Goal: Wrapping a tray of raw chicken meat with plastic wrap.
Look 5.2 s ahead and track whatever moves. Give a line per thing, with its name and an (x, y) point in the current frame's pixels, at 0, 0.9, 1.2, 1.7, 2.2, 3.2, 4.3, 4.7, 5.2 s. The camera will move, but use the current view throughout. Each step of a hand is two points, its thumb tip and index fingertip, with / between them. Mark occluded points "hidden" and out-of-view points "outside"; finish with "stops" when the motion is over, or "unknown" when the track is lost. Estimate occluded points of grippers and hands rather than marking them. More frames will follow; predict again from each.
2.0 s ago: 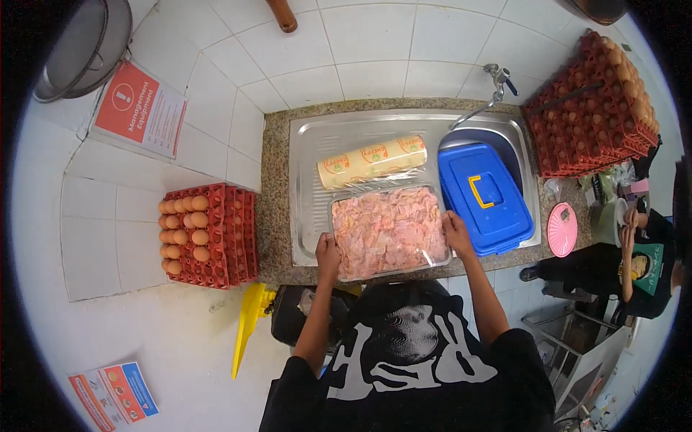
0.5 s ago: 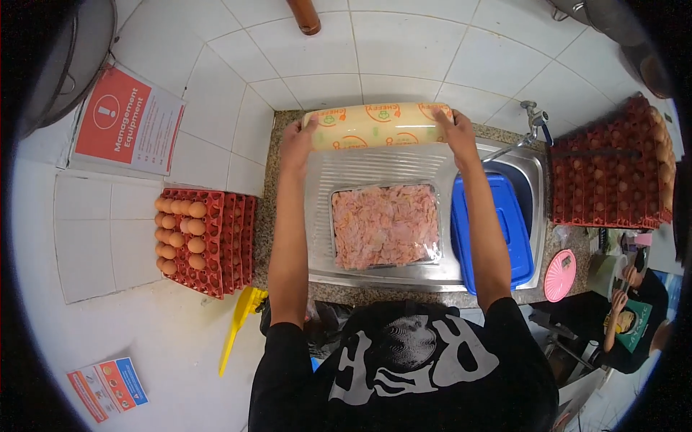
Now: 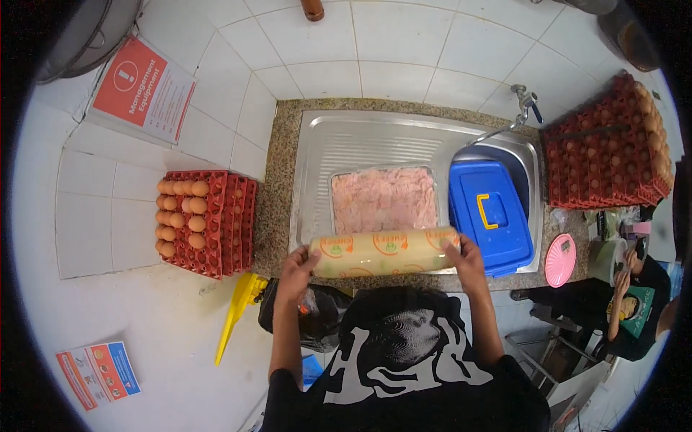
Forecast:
tray of raw chicken: (384, 203) (384, 204) (387, 170) (399, 204) (394, 216) (390, 202) (387, 205) (391, 155) (394, 232)
roll of plastic wrap: (384, 253) (386, 276) (386, 276) (386, 276) (386, 276) (366, 127) (367, 298) stops
left hand: (318, 251)/(321, 247) (329, 200)/(328, 205) (324, 161)/(326, 168) (318, 189)/(325, 192) (339, 206)/(342, 214) (298, 133)/(305, 131) (337, 192)/(338, 197) (319, 140)/(325, 145) (318, 210)/(326, 208)
right hand: (446, 241)/(444, 237) (429, 184)/(432, 186) (449, 149)/(448, 151) (476, 184)/(472, 190) (444, 200)/(443, 203) (442, 121)/(437, 120) (440, 188)/(441, 192) (459, 133)/(456, 137) (471, 207)/(468, 213)

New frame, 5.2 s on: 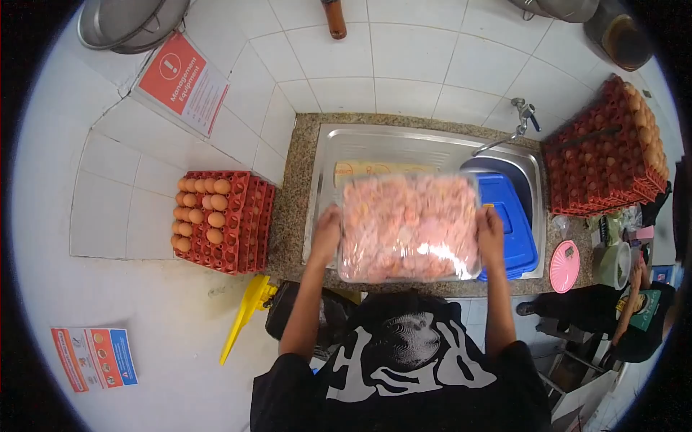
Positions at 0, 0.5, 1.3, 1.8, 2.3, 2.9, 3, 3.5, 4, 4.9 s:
tray of raw chicken: (409, 228) (410, 235) (399, 198) (399, 198) (399, 198) (398, 179) (396, 161) (398, 247) (392, 223) (394, 215)
roll of plastic wrap: (384, 170) (384, 170) (374, 141) (388, 172) (401, 261) (401, 224) (401, 224) (401, 224) (401, 224) (389, 148)
left hand: (336, 211)/(344, 211) (356, 221)/(360, 227) (333, 147)/(331, 152) (330, 222)/(331, 224) (345, 268)/(331, 259) (339, 169)/(343, 175) (329, 152)/(335, 159) (328, 240)/(336, 239) (335, 216)/(340, 225) (334, 168)/(338, 171)
right hand: (479, 211)/(475, 217) (459, 221)/(457, 227) (419, 144)/(421, 148) (456, 201)/(451, 205) (443, 257)/(455, 250) (449, 164)/(449, 168) (451, 147)/(449, 151) (453, 221)/(452, 227) (439, 199)/(438, 204) (441, 149)/(439, 160)

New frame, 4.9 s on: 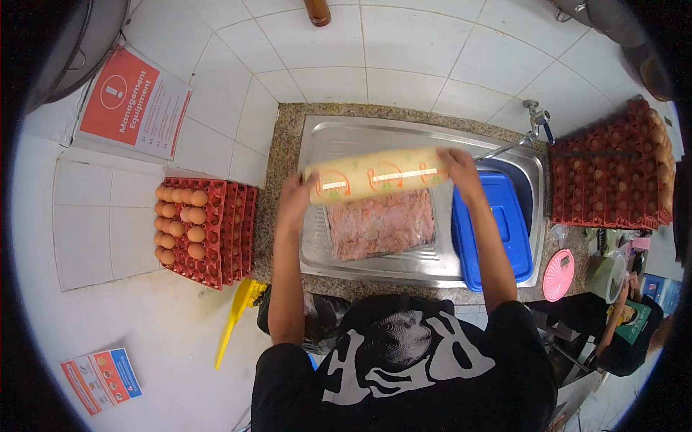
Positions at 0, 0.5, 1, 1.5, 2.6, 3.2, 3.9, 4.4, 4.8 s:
tray of raw chicken: (381, 224) (381, 224) (381, 224) (381, 224) (368, 264) (379, 228) (382, 215) stops
roll of plastic wrap: (375, 175) (395, 274) (399, 278) (374, 175) (374, 175) (374, 175) (376, 137) (389, 256) (389, 268)
left hand: (315, 174)/(320, 176) (341, 266)/(344, 264) (339, 271)/(344, 272) (324, 245)/(321, 254) (298, 254)/(302, 261) (319, 224)/(324, 234) (318, 133)/(320, 139) (326, 256)/(329, 253) (341, 270)/(328, 264)
right hand: (438, 151)/(435, 163) (445, 249)/(446, 245) (448, 257)/(448, 256) (444, 231)/(450, 221) (428, 245)/(425, 251) (430, 203)/(428, 210) (430, 125)/(426, 134) (449, 241)/(445, 239) (441, 256)/(441, 252)

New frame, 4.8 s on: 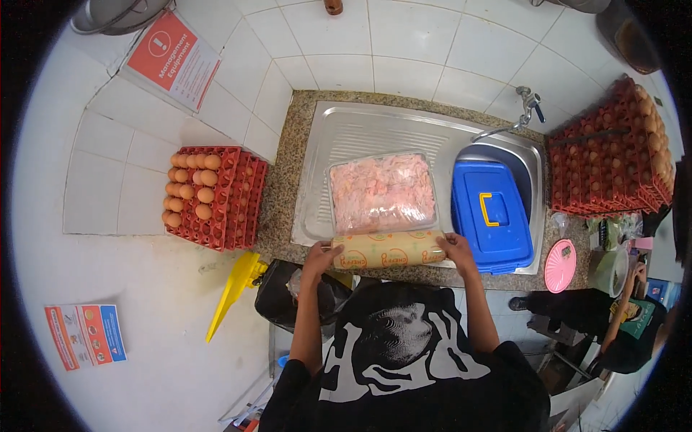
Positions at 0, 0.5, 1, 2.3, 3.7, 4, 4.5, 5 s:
tray of raw chicken: (383, 194) (380, 194) (379, 154) (383, 175) (402, 258) (400, 246) (395, 212) (396, 213)
roll of plastic wrap: (388, 249) (388, 246) (388, 246) (392, 239) (386, 162) (386, 162) (386, 162) (377, 171)
left hand: (341, 247)/(329, 244) (329, 191)/(328, 195) (320, 151)/(323, 157) (343, 227)/(338, 245) (341, 247)/(346, 257) (344, 237)/(348, 245) (337, 195)/(333, 199) (325, 168)/(329, 171)
right hand: (439, 237)/(440, 235) (427, 175)/(429, 170) (435, 140)/(434, 134) (438, 217)/(445, 232) (463, 249)/(460, 257) (456, 234)/(454, 240) (448, 196)/(450, 198) (443, 185)/(442, 186)

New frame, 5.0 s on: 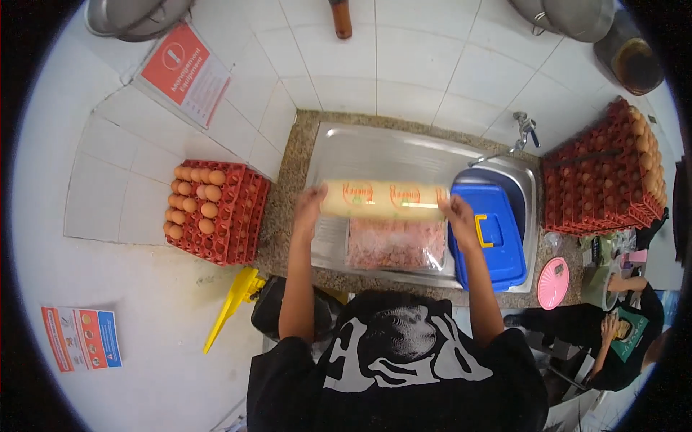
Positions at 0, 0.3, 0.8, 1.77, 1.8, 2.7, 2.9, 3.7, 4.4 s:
roll of plastic wrap: (384, 201) (377, 275) (378, 305) (384, 307) (383, 308) (368, 380) (327, 422) (278, 376) (417, 257)
left hand: (326, 188)/(329, 191) (330, 265)/(331, 265) (325, 279)/(328, 284) (318, 292)/(324, 299) (317, 294)/(323, 301) (330, 398)/(336, 407) (300, 428)/outside (234, 390)/(242, 399) (348, 224)/(345, 229)
right hand: (440, 207)/(439, 207) (433, 277)/(433, 268) (431, 286)/(428, 287) (331, 296)/(331, 288) (329, 298)/(329, 290) (329, 307)/(325, 294) (320, 279)/(312, 259) (382, 209)/(392, 188) (462, 291)/(470, 255)

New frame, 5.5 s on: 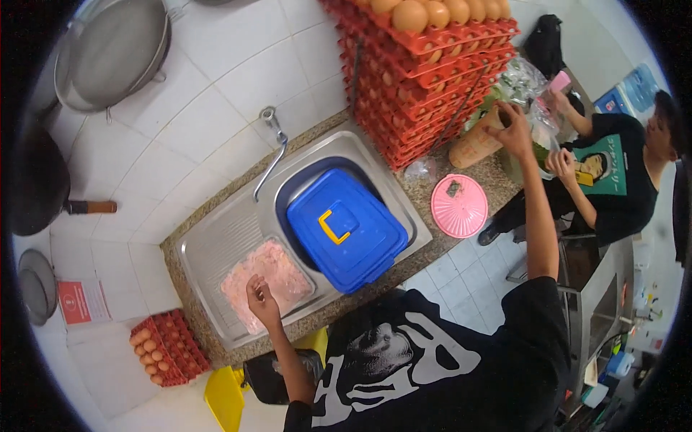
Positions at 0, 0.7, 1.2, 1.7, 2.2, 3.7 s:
left hand: (266, 282)/(258, 274) (245, 285)/(228, 282) (251, 312)/(244, 309) (221, 278)/(221, 274) (241, 300)/(241, 300) (250, 320)/(249, 318)
right hand: (491, 130)/(497, 102) (279, 238)/(276, 224) (309, 269)/(312, 257) (286, 225)/(288, 220) (308, 239)/(311, 236) (331, 267)/(333, 260)

